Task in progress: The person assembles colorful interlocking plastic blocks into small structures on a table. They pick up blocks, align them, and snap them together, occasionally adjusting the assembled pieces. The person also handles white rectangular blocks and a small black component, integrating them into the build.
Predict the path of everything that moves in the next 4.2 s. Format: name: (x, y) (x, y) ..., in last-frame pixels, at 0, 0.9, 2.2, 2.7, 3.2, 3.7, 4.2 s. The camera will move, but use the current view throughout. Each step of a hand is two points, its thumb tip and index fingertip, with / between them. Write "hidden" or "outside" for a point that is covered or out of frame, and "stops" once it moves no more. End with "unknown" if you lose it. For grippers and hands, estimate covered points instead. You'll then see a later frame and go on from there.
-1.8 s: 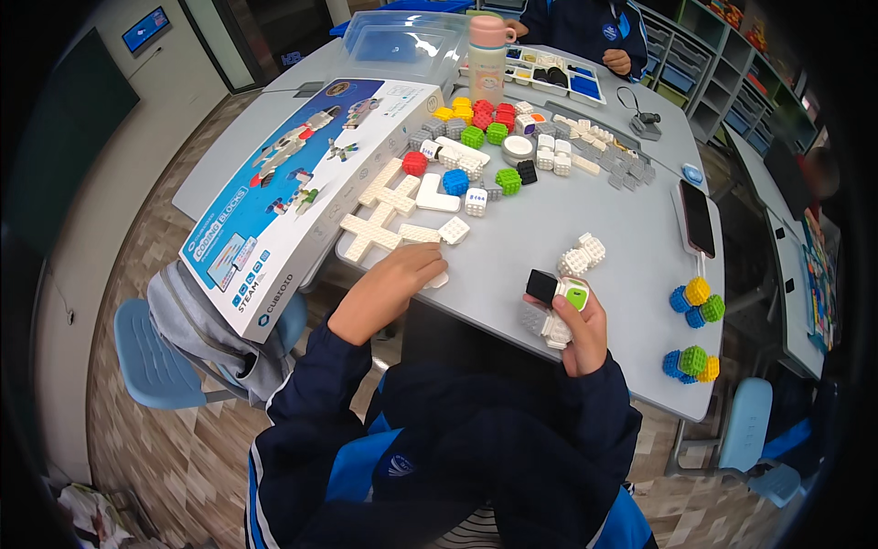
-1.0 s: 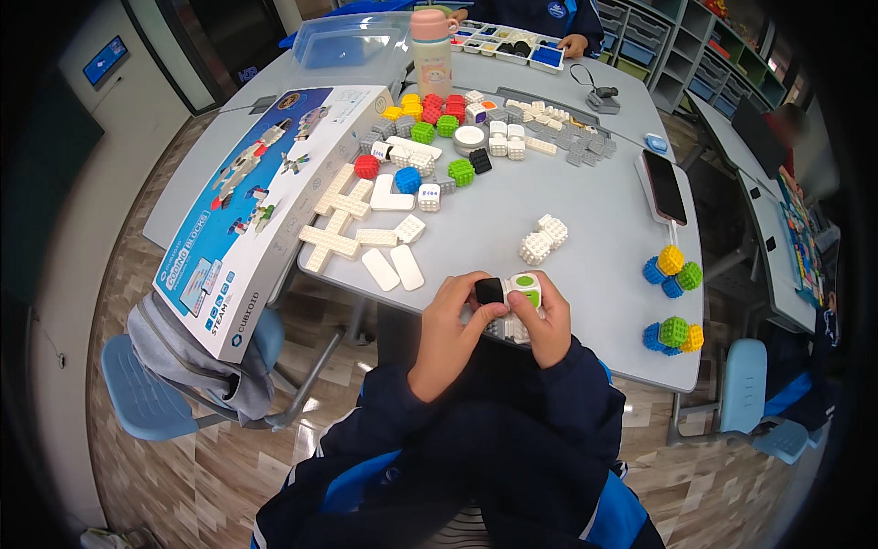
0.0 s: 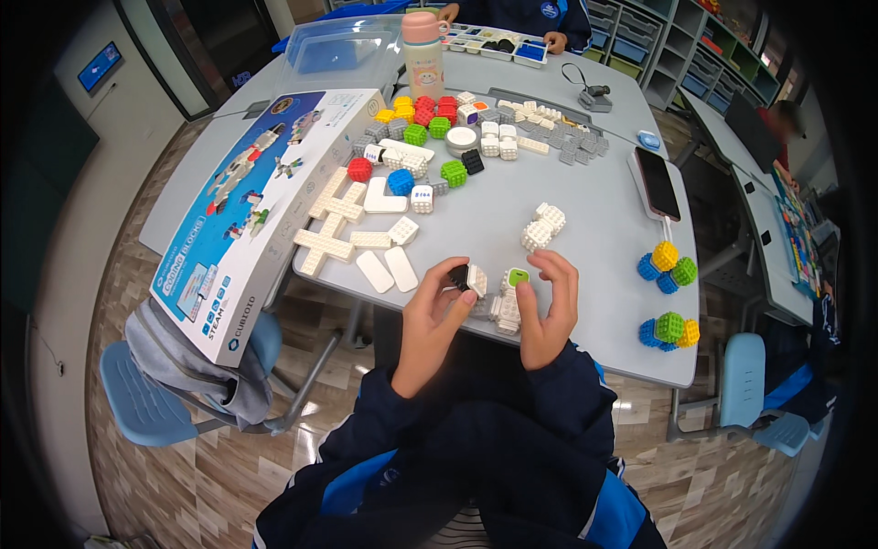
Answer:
white block assembly with green-faced cube: (512, 301) (512, 301) (512, 301) (511, 297) (515, 290) (529, 293) (537, 281)
black wedge block: (460, 277) (478, 313) (466, 262) (461, 278) stops
gray wedge block: (481, 307) (481, 307) (481, 307) (485, 306) (487, 305) (505, 314) (479, 315)
small white connector plate: (476, 280) (492, 310) (531, 119) hidden hidden hidden hidden
small white connector plate: hidden hidden (496, 306) (499, 307) (503, 305) (519, 308) (489, 313)
left hand: (475, 297)/(467, 263) (487, 320)/(483, 318) (468, 278)/(458, 249) (504, 326)/(487, 288) (496, 320)/(494, 288) (516, 326)/(508, 294) (466, 296)/(499, 313)
right hand: (512, 285)/(533, 259) (486, 318)/(496, 313) (538, 109)/(535, 114) (541, 167)/(537, 165) (518, 299)/(528, 287) (529, 295)/(515, 295) (521, 290)/(544, 279)

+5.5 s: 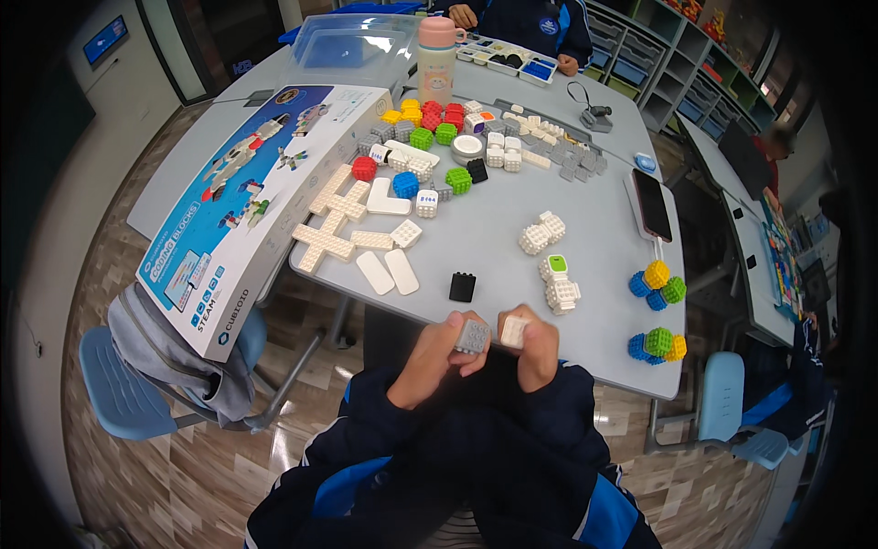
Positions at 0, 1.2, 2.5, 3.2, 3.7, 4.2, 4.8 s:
white block assembly with green-faced cube: (558, 283) (558, 283) (558, 283) (558, 283) (555, 280) (569, 266) hidden
black wedge block: (462, 287) (462, 287) (462, 287) (462, 287) (466, 288) (470, 289) (488, 205)
gray wedge block: (471, 336) (445, 250) hidden (449, 190) stops
green studded cube: (458, 180) (458, 180) (468, 167) (428, 135) (444, 144) stops
left hand: (458, 307)/(481, 345) (453, 263)/(441, 241) (466, 176)/(460, 153) (431, 153)/(432, 133) (522, 262)/(517, 234) (479, 297)/(470, 261) (480, 222)/(480, 192)
right hand: (532, 313)/(501, 325) (559, 211)/(551, 202) (565, 264)/(567, 252) (562, 268)/(566, 253) (538, 284)/(559, 257) (553, 264)/(571, 234) (516, 261)/(531, 221)

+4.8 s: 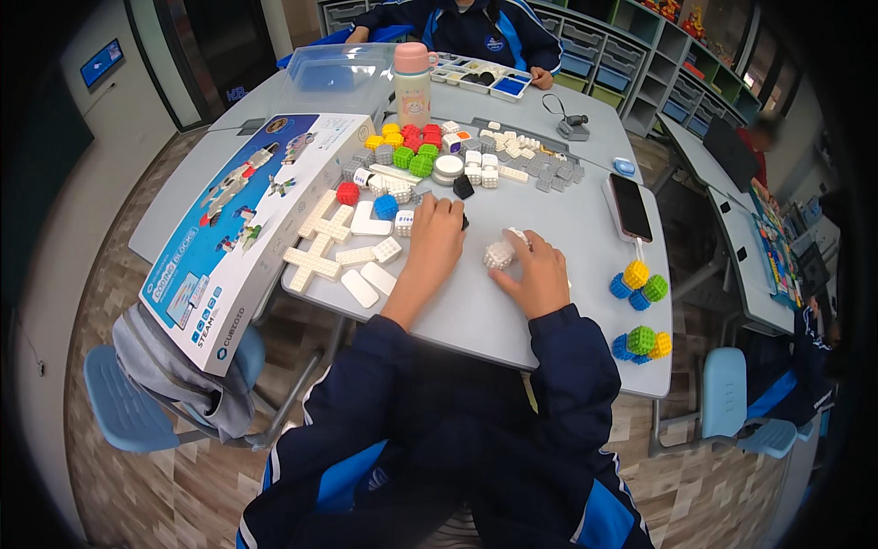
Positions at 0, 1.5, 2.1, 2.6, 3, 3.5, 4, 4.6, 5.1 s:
black wedge block: (464, 221) (444, 195) stops
white studded cube: (499, 254) (462, 354) (465, 333) (508, 335) (462, 258) (468, 201) stops
white studded cube: (517, 239) (439, 323) (431, 313) (425, 314) (423, 325) (431, 319) (439, 328) stops
left hand: (459, 237)/(457, 208) (461, 317)/(449, 338) (442, 298)/(448, 320) (419, 287)/(436, 325) (407, 297)/(434, 328) (412, 297)/(429, 309) (415, 305)/(445, 321) (421, 302)/(449, 319) (424, 300)/(452, 317)
right hand: (496, 273)/(508, 233) (470, 342)/(480, 350) (506, 314)/(467, 315) (508, 323)/(488, 343) (451, 265)/(474, 258) (434, 330)/(448, 325) (431, 339)/(453, 336) stops

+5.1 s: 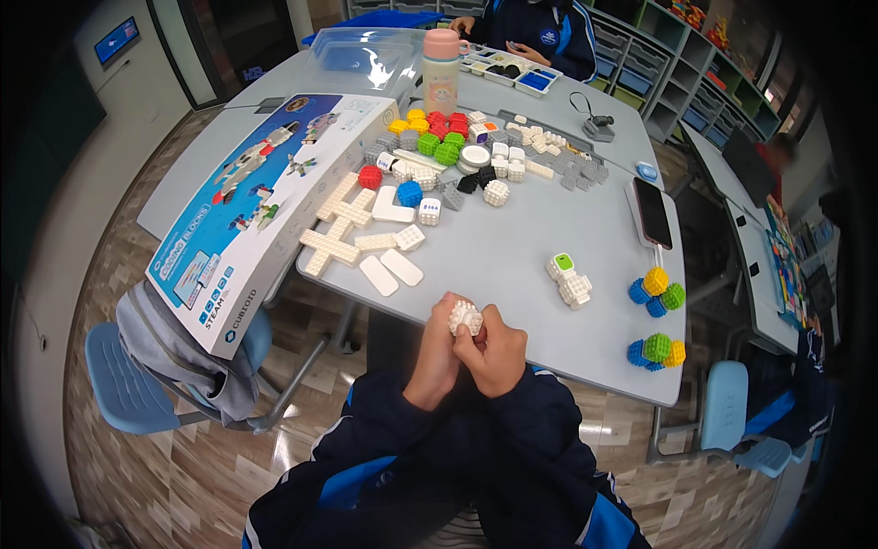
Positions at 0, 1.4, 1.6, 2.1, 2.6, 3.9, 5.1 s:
white studded cube: (465, 320) (494, 252) stops
white studded rotating piece: (403, 169) hidden (407, 172) (502, 285) (509, 331) (499, 347) (506, 393)
left hand: (446, 292)/(473, 311) (425, 185)/(432, 159) (395, 171)/(413, 156) (484, 301)/(513, 261) (511, 357)/(507, 309) (477, 337)/(502, 321) (496, 402)/(519, 370)
right hand: (455, 329)/(478, 329) (550, 302)/(545, 289) (551, 299)/(543, 286) (543, 312)/(529, 305) (512, 339)/(513, 341) (497, 353)/(503, 344) (506, 402)/(506, 379)

